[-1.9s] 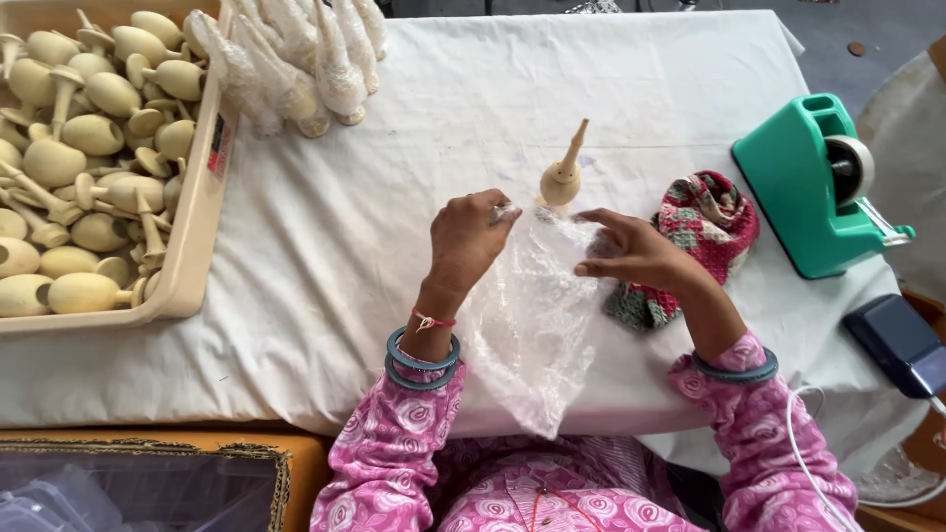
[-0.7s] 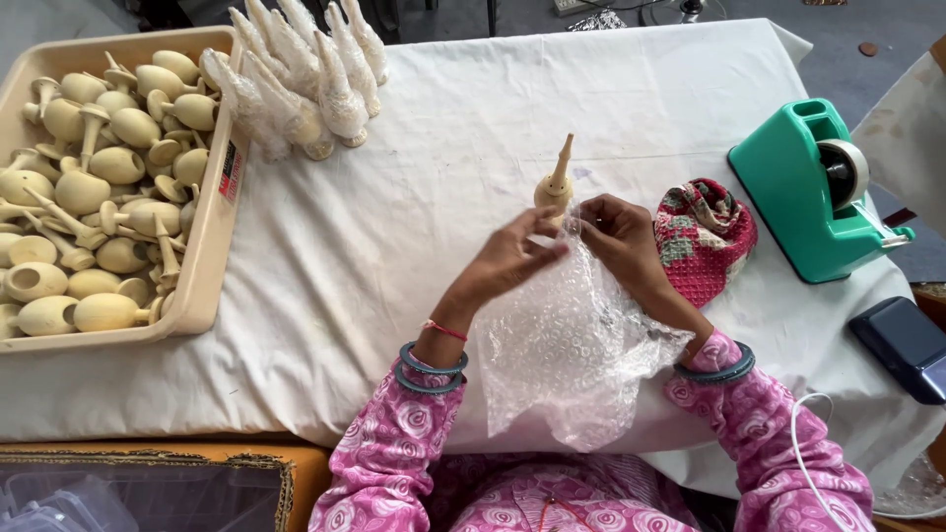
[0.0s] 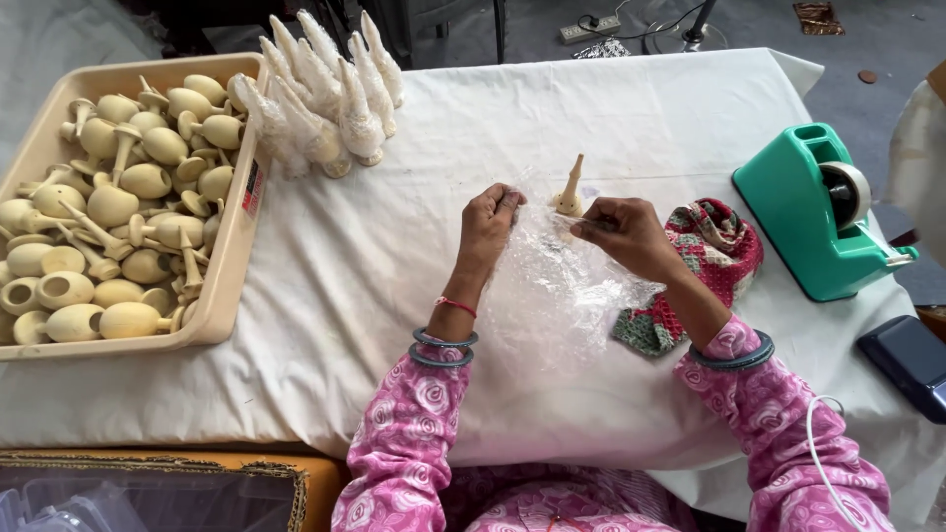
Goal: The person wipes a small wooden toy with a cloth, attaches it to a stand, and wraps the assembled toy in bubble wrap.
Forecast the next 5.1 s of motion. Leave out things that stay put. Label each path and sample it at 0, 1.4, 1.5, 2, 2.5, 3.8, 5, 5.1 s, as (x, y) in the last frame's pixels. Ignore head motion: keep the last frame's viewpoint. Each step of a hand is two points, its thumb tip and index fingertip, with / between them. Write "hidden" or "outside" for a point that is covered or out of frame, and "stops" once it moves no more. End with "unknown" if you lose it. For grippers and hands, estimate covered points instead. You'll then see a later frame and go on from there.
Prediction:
wooden toy with long spout and round base: (566, 204) (634, 150) stops
clear bubble wrap sheet: (557, 288) (546, 293) (538, 294) (557, 287) (552, 276) (553, 288) (525, 268) (531, 262)
left hand: (520, 195)/(526, 207) (520, 203)/(514, 214) (520, 204)/(515, 214) (506, 198)/(512, 208) (496, 208)/(495, 168) (559, 234)/(536, 197) (441, 181)/(453, 186) (444, 183)/(454, 190)
right hand: (574, 231)/(580, 236) (632, 199)/(661, 183) (605, 203)/(605, 203) (547, 215)/(545, 221) (566, 201)/(576, 194) (566, 198)/(567, 196) (598, 222)/(595, 224) (599, 213)/(604, 216)

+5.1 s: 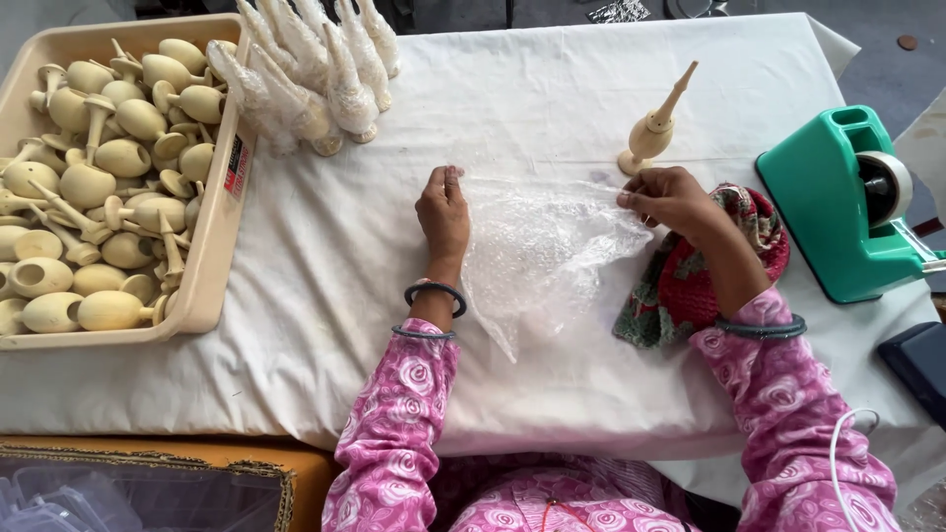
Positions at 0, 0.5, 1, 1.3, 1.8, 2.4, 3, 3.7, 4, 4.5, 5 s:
wooden toy with long spout and round base: (652, 133) (652, 133) (652, 133) (652, 133) (652, 133) (652, 133) (657, 124) (573, 201) (577, 207) (568, 219) (577, 214)
clear bubble wrap sheet: (542, 251) (546, 261) (561, 251) (530, 234) (556, 229) (553, 227) (552, 230) (527, 235) (538, 232) stops
left hand: (450, 165)/(461, 172) (467, 179)/(461, 185) (583, 250)/(584, 204) (567, 248)/(562, 185) (580, 248)/(560, 187) (590, 255)/(551, 183) (590, 256)/(555, 195) (588, 260)/(561, 186) (571, 256)/(550, 171) (485, 164)/(488, 134) (504, 174)/(499, 152)
right hand: (618, 201)/(622, 203) (633, 182)/(639, 175) (620, 185)/(615, 178) (545, 261)/(528, 232) (643, 239)/(618, 214) (625, 224)/(623, 196) (626, 136)/(652, 111) (561, 231)/(554, 193) (562, 233)/(562, 189) (614, 241)/(566, 188) (606, 241)/(588, 202)

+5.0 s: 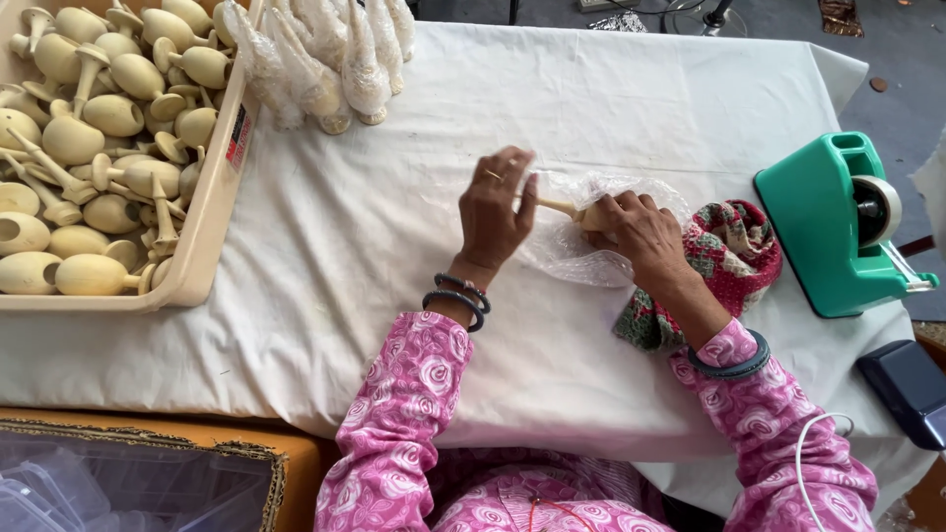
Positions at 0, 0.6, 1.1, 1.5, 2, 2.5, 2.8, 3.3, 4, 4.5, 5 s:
left hand: (529, 169)/(525, 147) (578, 231)/(592, 206) (582, 233)/(581, 225) (576, 231)/(582, 223) (569, 235)/(590, 212) (583, 246)/(575, 229) (583, 247)/(579, 226) (579, 242)/(576, 234) (577, 241)/(576, 236) (584, 256)/(578, 238) (602, 269)/(593, 243)
right hand: (616, 245)/(602, 205) (650, 197)/(647, 163) (654, 241)/(652, 179) (697, 195)/(705, 166) (701, 189)/(702, 183) (669, 274)/(652, 275) (685, 229)/(690, 184) (663, 204)/(661, 186) (631, 199)/(626, 182) (612, 216)/(608, 184) (612, 216)/(606, 187)

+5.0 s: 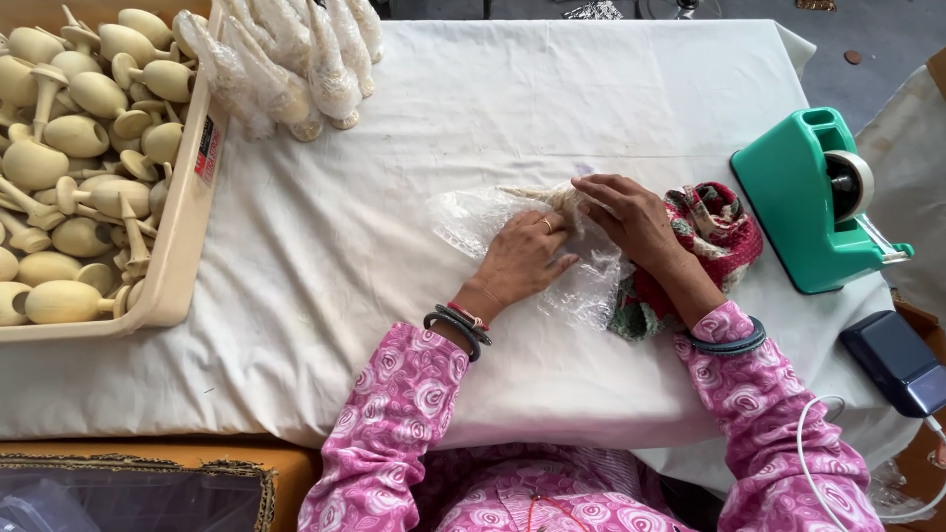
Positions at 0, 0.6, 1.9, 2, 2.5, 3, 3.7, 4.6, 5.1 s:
left hand: (577, 262)/(568, 236) (500, 176)/(498, 170) (453, 154)/(438, 164) (489, 168)/(443, 162) (536, 204)/(470, 158) (534, 231)/(537, 209) (483, 182)/(475, 172) (536, 225)/(518, 215) (544, 215)/(539, 206)
right hand: (583, 208)/(576, 179) (569, 222)/(566, 188) (569, 232)/(555, 204) (568, 231)/(555, 203) (567, 232)/(554, 202) (567, 231)/(551, 202) (560, 229)/(549, 212) (550, 230)/(562, 192) (557, 218)/(565, 178)

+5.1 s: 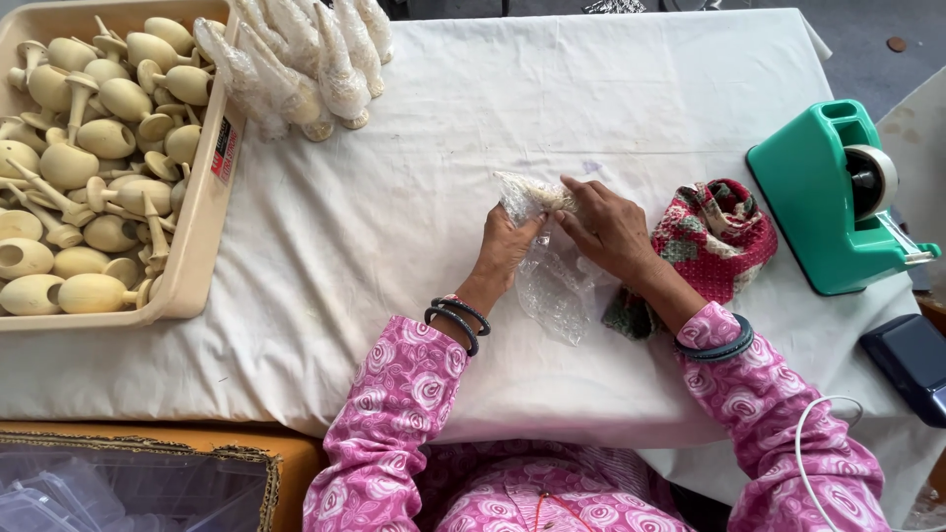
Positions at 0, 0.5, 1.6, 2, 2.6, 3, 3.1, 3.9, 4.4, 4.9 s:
wooden toy with long spout and round base: (556, 198) (564, 200) (559, 202) (564, 199) (534, 181) (539, 177) (537, 176) (525, 167) (537, 183) (537, 187)
clear bubble wrap sheet: (548, 248) (553, 241) (549, 240) (551, 240) (540, 217) (541, 217) (540, 215) (533, 199) (536, 210) (530, 210)
left hand: (546, 212)/(542, 203) (551, 208)/(549, 201) (546, 207)/(547, 200) (549, 210)/(549, 196) (524, 188)/(519, 186) (515, 182)/(517, 181) (515, 182)/(517, 180) (509, 177)/(506, 168) (533, 189)/(533, 180) (542, 201)/(541, 187)
right hand: (557, 214)/(566, 174) (557, 216)/(573, 171) (555, 231)/(572, 173) (577, 224)/(569, 188) (618, 181)/(620, 174) (567, 223)/(570, 220) (565, 224)/(563, 216) (592, 201)/(589, 186) (567, 230)/(567, 215) (560, 235)/(557, 227)

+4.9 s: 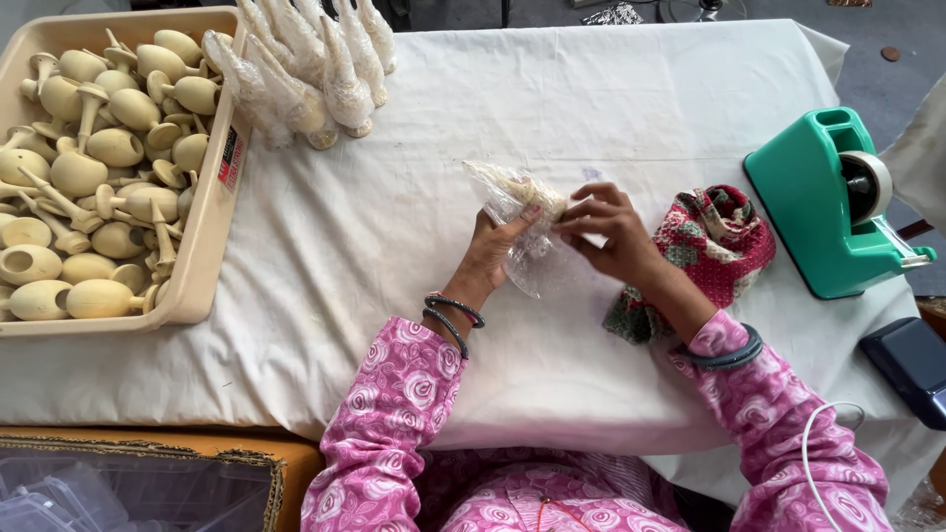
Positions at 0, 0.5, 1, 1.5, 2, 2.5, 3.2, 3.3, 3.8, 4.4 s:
wooden toy with long spout and round base: (535, 194) (546, 198) (551, 199) (548, 205) (556, 206) (557, 196) (582, 192) (583, 190) (566, 196) (519, 184)
clear bubble wrap sheet: (528, 217) (539, 226) (536, 217) (538, 225) (545, 224) (550, 214) (584, 214) (591, 216) (574, 225) (534, 195)
left hand: (540, 208)/(538, 194) (550, 213)/(548, 195) (549, 248)/(544, 214) (551, 258)/(552, 229) (555, 259)/(547, 218) (552, 237)/(544, 229) (544, 207)/(560, 182) (503, 179)/(514, 156) (549, 203)/(555, 196) (538, 191)/(524, 194)
right hand: (558, 241)/(555, 233) (561, 240)/(562, 181) (559, 233)/(566, 177) (555, 245)/(557, 183) (549, 221)/(557, 191) (556, 213)/(565, 176) (604, 203)/(579, 194) (604, 204)/(580, 195) (586, 204)/(566, 195) (606, 187)/(596, 162)

